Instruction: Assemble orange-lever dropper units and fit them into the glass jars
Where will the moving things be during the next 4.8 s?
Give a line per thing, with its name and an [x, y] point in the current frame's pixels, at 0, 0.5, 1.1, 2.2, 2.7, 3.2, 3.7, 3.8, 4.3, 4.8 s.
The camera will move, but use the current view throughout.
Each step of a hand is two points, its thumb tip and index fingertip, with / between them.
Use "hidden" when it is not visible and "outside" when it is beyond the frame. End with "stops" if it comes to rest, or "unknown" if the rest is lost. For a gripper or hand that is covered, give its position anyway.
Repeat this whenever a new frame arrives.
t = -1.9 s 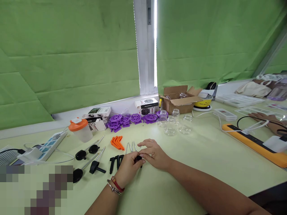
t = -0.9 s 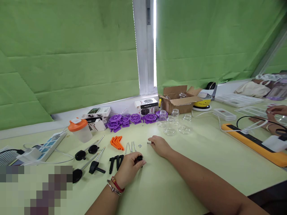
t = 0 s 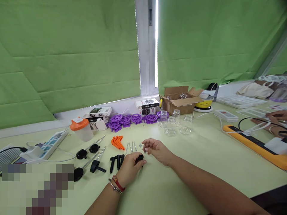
black T-shaped plastic fitting: [140, 158] [141, 158] [140, 159] [133, 160] [132, 163] [132, 164] [130, 163] stops
left hand: [145, 161]/[144, 163] [146, 161]/[143, 165] [146, 160]/[145, 164] [135, 156]/[135, 154] [135, 159]/[135, 160] [132, 156]/[133, 159] [130, 154]/[130, 159] [129, 154]/[129, 159] [128, 154]/[128, 158] [124, 153]/[130, 154]
right hand: [145, 150]/[143, 145] [143, 153]/[140, 148] [144, 160]/[140, 162] [147, 153]/[143, 155] [146, 155]/[143, 157] [146, 156]/[143, 159] stops

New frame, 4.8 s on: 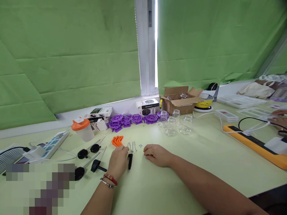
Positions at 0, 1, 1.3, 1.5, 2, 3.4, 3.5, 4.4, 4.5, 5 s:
black T-shaped plastic fitting: [130, 161] [130, 162] [130, 162] hidden hidden [156, 146] stops
bunch of black plastic fittings: hidden [122, 160] [125, 160] [134, 162] [156, 145] [150, 148] stops
black dropper body with metal tube: [96, 165] [96, 165] [96, 165] [96, 165] [96, 165] [96, 165] [96, 165] [101, 162] [102, 160] [104, 155]
left hand: [124, 153]/[130, 153] [122, 162]/[123, 153] [126, 164]/[129, 158] [134, 165]/[134, 160] unknown
right hand: [147, 157]/[144, 159] [134, 177]/[128, 162] [134, 178]/[128, 162] [140, 177]/[132, 161] [160, 156]/[153, 148] [162, 153]/[155, 143] [161, 153]/[155, 143] [122, 146]/[124, 146] [122, 146]/[125, 145] [124, 142]/[125, 144]

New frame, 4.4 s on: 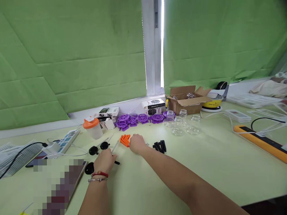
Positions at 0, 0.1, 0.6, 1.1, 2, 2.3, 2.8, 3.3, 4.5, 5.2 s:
black dropper body with metal tube: [112, 157] [112, 156] [114, 150] [135, 151] [139, 152] [140, 152] [143, 154] [144, 152] [147, 153] [145, 156]
orange plastic lever: [128, 139] [128, 139] [128, 136] [157, 136] [154, 141] [154, 145] [152, 149] [152, 148] [149, 152] [147, 155]
left hand: [114, 155]/[112, 157] [115, 154]/[112, 156] [119, 147]/[117, 149] [139, 148]/[137, 153] [143, 153]/[141, 153] [145, 154]/[142, 154] [148, 159]/[145, 151] [147, 157]/[146, 152] [151, 162]/[148, 149] [150, 167]/[151, 155]
right hand: [129, 143]/[132, 144] [130, 143]/[132, 143] [132, 140]/[132, 142] [160, 142]/[158, 136] [160, 148]/[157, 144] [159, 152]/[155, 150] [157, 159]/[158, 160] [160, 157]/[156, 155] [157, 161]/[155, 161] [156, 165]/[153, 166]

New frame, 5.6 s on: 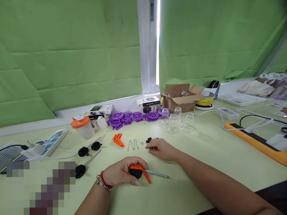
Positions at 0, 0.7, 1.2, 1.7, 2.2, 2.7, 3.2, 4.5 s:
black dropper body with metal tube: [136, 173] [136, 174] [136, 169] [137, 160] [140, 161] stops
orange plastic lever: [142, 170] [142, 171] [141, 166] [142, 157] [146, 158] [146, 157] [147, 159] [149, 160]
thin metal pin: [137, 144] [137, 144] [136, 144] [147, 146] [141, 150] [139, 151] [140, 153] [140, 155]
left hand: [140, 187]/[147, 171] [141, 189]/[148, 174] [141, 182]/[146, 168] [144, 165]/[146, 154] [146, 167]/[148, 155] [148, 167]/[150, 157] [149, 169]/[151, 159] [150, 169]/[150, 161]
right hand: [149, 152]/[145, 150] [138, 151]/[139, 152] [138, 149]/[140, 150] [147, 138]/[148, 137] [142, 144]/[144, 143] [142, 146]/[141, 146] [141, 149]/[142, 148] [142, 154]/[139, 154]

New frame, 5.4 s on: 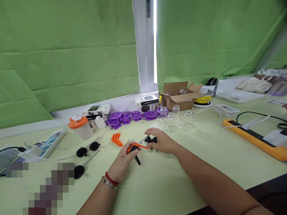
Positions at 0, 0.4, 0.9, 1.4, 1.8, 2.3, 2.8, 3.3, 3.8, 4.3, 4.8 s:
black T-shaped plastic fitting: [155, 140] [155, 140] [160, 143] [152, 143] [141, 149] [141, 147] [141, 147] [142, 147] [141, 148] stops
black dropper body with metal tube: [133, 150] [131, 148] [129, 148] stops
orange plastic lever: [138, 146] [134, 142] [132, 141] [128, 139] stops
left hand: [138, 150]/[138, 145] [136, 147]/[133, 142] [134, 146]/[131, 145] [130, 144]/[128, 142] [130, 144]/[128, 142] [132, 145]/[130, 144] stops
right hand: [146, 147]/[144, 135] [154, 141]/[154, 140] [159, 140]/[161, 140] [153, 141]/[152, 140] [145, 152]/[143, 151] [146, 149]/[140, 151] [145, 149]/[141, 149] [145, 148]/[141, 148] [145, 149]/[141, 151] stops

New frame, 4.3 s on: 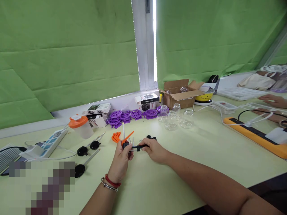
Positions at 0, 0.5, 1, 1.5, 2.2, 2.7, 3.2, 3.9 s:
black T-shaped plastic fitting: [139, 147] [139, 147] [138, 148] [133, 153] [136, 155] [139, 154] stops
black dropper body with metal tube: [126, 146] [127, 146] [128, 147] [128, 145] [128, 141] [131, 141] [133, 143] [133, 144]
orange plastic lever: [127, 138] [128, 138] [130, 137] [128, 141] [125, 148] hidden hidden hidden
left hand: [131, 143]/[129, 144] [132, 144]/[130, 144] [127, 142]/[125, 137] unknown
right hand: [144, 148]/[140, 149] [144, 149]/[140, 149] [142, 150]/[138, 150] [135, 156]/[134, 154] [135, 154]/[134, 158] [137, 149]/[135, 154] stops

